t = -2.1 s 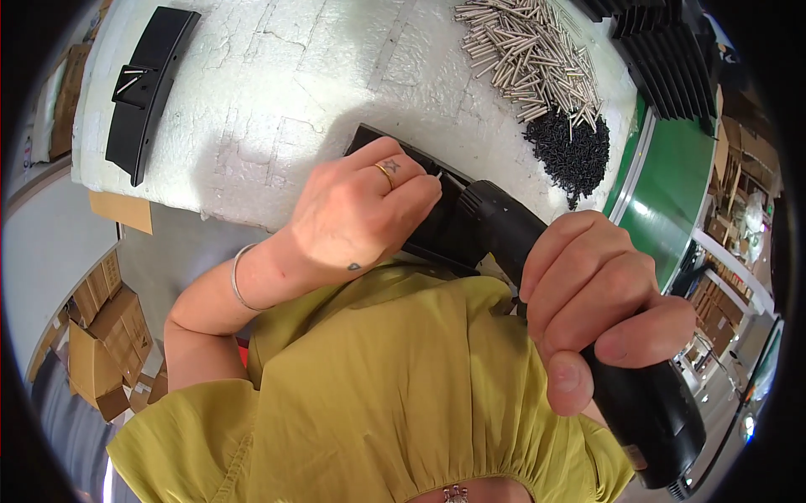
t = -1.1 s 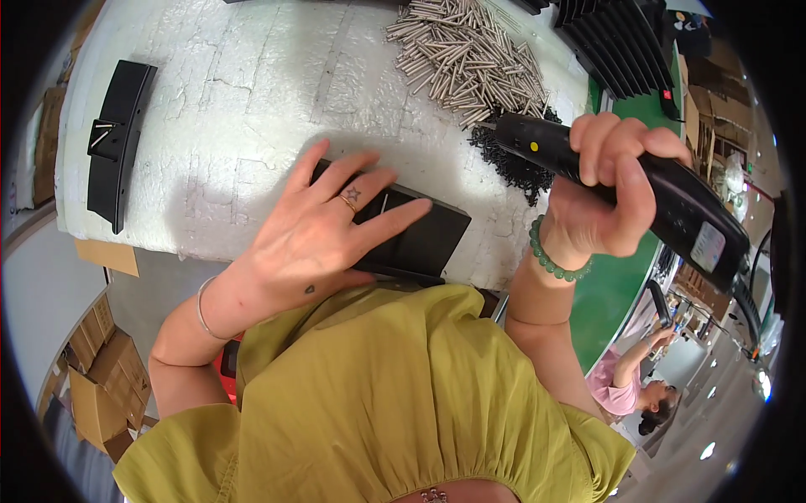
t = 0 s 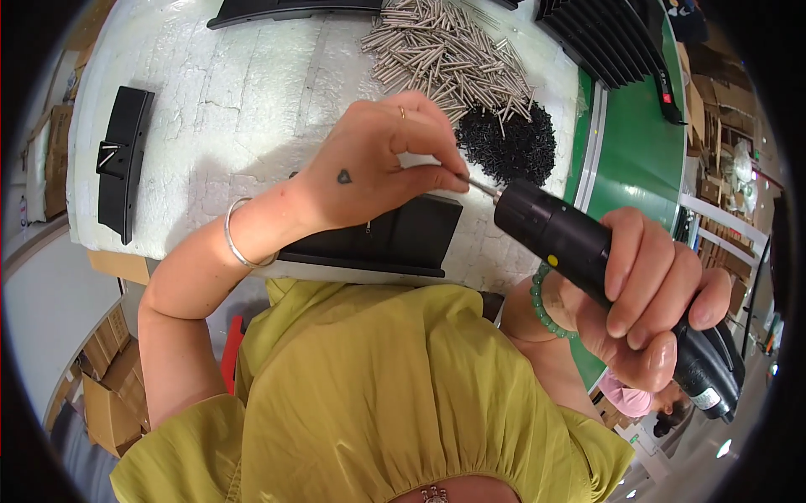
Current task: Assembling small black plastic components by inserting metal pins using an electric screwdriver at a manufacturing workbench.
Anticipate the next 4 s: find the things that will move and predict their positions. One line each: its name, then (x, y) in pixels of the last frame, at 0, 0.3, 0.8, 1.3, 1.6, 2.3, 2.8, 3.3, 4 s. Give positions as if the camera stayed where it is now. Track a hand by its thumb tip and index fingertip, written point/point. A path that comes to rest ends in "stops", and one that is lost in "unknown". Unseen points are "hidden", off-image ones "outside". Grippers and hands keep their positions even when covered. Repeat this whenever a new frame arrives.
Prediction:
black electric screwdriver: (613, 283) (623, 276) (624, 280) (547, 316) (532, 308) (512, 312) (622, 269) (623, 242) (622, 240)
curved black plastic panel: (371, 229) (371, 229) (371, 229) (375, 236) (373, 236) (374, 233) (369, 229) (71, 160) (107, 172)
silver metal pin: hidden hidden (424, 131) (385, 198) (387, 199) (390, 201) hidden hidden hidden
left hand: (444, 185)/(454, 172) (450, 153)/(456, 136) (414, 133)/(414, 127) (365, 209)/(374, 199) (369, 207)/(376, 198) (373, 213)/(376, 203) (365, 240)/(400, 187) (98, 147)/(100, 97) (184, 98)/(160, 30)
right hand: (650, 361)/(696, 330) (647, 333)/(683, 306) (644, 324)/(680, 297) (538, 376)/(599, 346) (517, 346)/(578, 325) (451, 342)/(517, 315) (667, 320)/(712, 291) (656, 260)/(676, 228) (644, 250)/(663, 211)

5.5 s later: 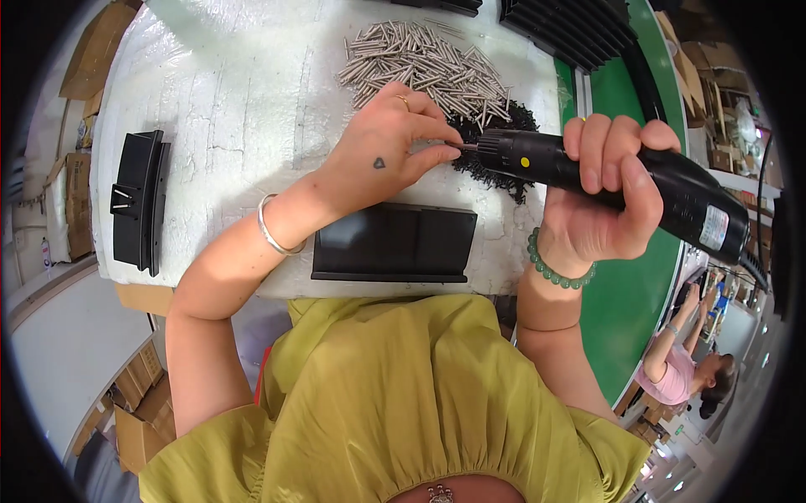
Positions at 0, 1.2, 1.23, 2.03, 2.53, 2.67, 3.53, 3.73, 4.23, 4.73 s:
black electric screwdriver: (613, 180) (609, 234) (608, 233) (627, 243) (542, 280) (531, 282) (505, 271) (491, 271) (473, 268) (529, 250)
silver metal pin: hidden hidden hidden (436, 135) (385, 213) (387, 212) (391, 214) (390, 217) (393, 217) (389, 223)
left hand: (447, 154)/(453, 133) (443, 167)/(446, 158) (438, 152)/(442, 144) (418, 124)/(423, 116) (364, 225)/(371, 213) (369, 230)/(377, 215) (379, 235)/(382, 224) (382, 236)/(385, 225) (386, 234)/(389, 225) (391, 253)/(390, 244)
right hand: (633, 170)/(652, 122) (600, 261)/(648, 217) (603, 251)/(647, 208) (635, 256)/(668, 216) (543, 334)/(599, 289) (528, 332)/(584, 288) (497, 310)/(538, 256) (486, 313)/(527, 257) (452, 312)/(503, 267) (554, 304)/(596, 247)

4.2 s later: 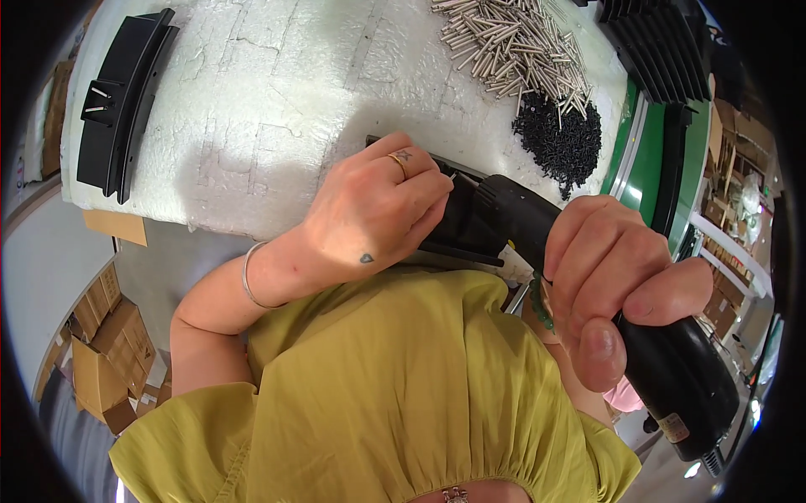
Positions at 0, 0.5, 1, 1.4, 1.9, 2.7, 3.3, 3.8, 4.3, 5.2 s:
black electric screwdriver: (611, 299) (642, 289) (648, 243) (657, 301) (657, 327) (662, 318) (637, 313) (633, 303) (623, 312) (665, 219)
curved black plastic panel: (438, 207) (438, 207) (453, 214) (453, 214) (453, 214) (453, 214) (457, 216) (458, 215) (457, 213) (455, 265)
left hand: (431, 195)/(443, 186) (433, 218)/(439, 208) (523, 335)/(552, 326) (498, 193)/(519, 179) (500, 210)/(525, 201) (483, 59)/(501, 58) (438, 184)/(453, 176) (438, 185)/(451, 179) (436, 186)/(449, 180) (408, 285)/(443, 228)
right hand: (574, 336)/(643, 310) (643, 341)/(701, 315) (654, 245)/(685, 203) (670, 356)/(709, 329) (662, 396)/(699, 378) (664, 356)/(699, 337) (627, 354)/(677, 329) (620, 344)/(671, 316) (582, 342)/(641, 324) (667, 201)/(701, 171)

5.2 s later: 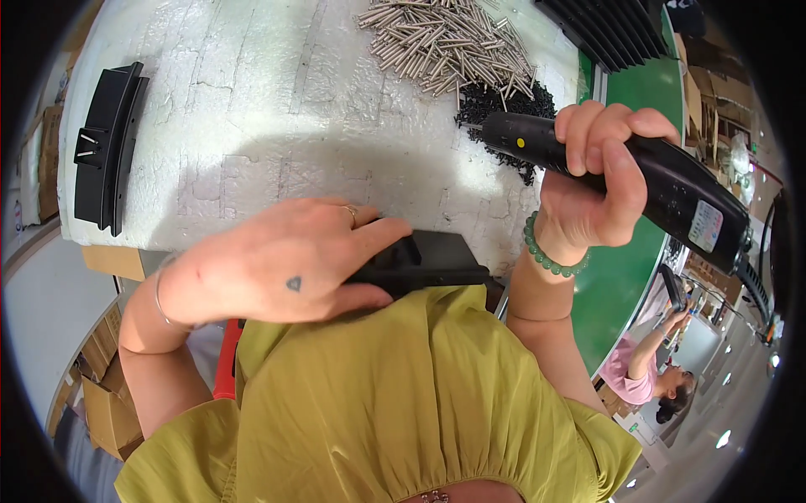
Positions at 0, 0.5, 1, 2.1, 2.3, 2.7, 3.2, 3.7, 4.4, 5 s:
black electric screwdriver: (617, 170) (625, 176) (653, 213) (655, 248) (651, 243) (596, 224) (572, 214) (554, 223) (627, 153) (638, 156)
curved black plastic panel: (403, 260) (98, 141) stops
curved black plastic panel: hidden (395, 190) (395, 190) (395, 190) (395, 190) (387, 188) (383, 191) (387, 187) (393, 206) (392, 216)
silver metal pin: hidden hidden hidden hidden (434, 110) (384, 152) (386, 151) (391, 155) (395, 184) (404, 197)
left hand: (370, 289)/(397, 230) (406, 146)/(421, 126) (465, 123)/(479, 113) (439, 95)/(438, 94) (410, 112)/(418, 103) (366, 166)/(371, 156) (370, 162)/(370, 157) (381, 174)/(376, 169) (388, 251)/(423, 175) (437, 131)/(449, 100)
right hand: (614, 149)/(646, 108) (634, 169)/(669, 123) (682, 259)/(717, 224) (674, 284)/(715, 248) (669, 287)/(705, 249) (603, 285)/(662, 228) (579, 258)/(629, 193) (482, 262)/(566, 215) (642, 145)/(668, 100) (663, 154)/(685, 109)

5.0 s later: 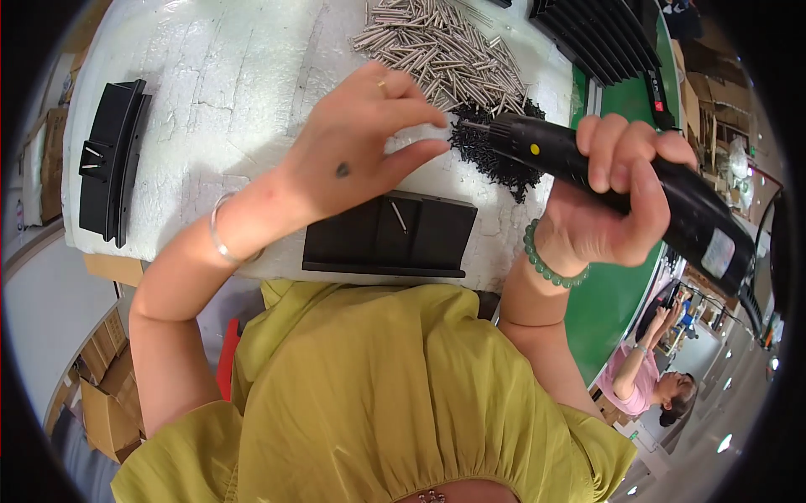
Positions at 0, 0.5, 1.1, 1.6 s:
black electric screwdriver: (623, 180) (647, 237) (640, 244) (628, 259)
left hand: (433, 153)/(445, 124) (473, 141)/(487, 129) (477, 166)/(475, 150) (420, 97)/(441, 94)
right hand: (648, 177)/(674, 131) (677, 270)/(714, 235) (670, 287)/(703, 258) (641, 288)/(682, 249)

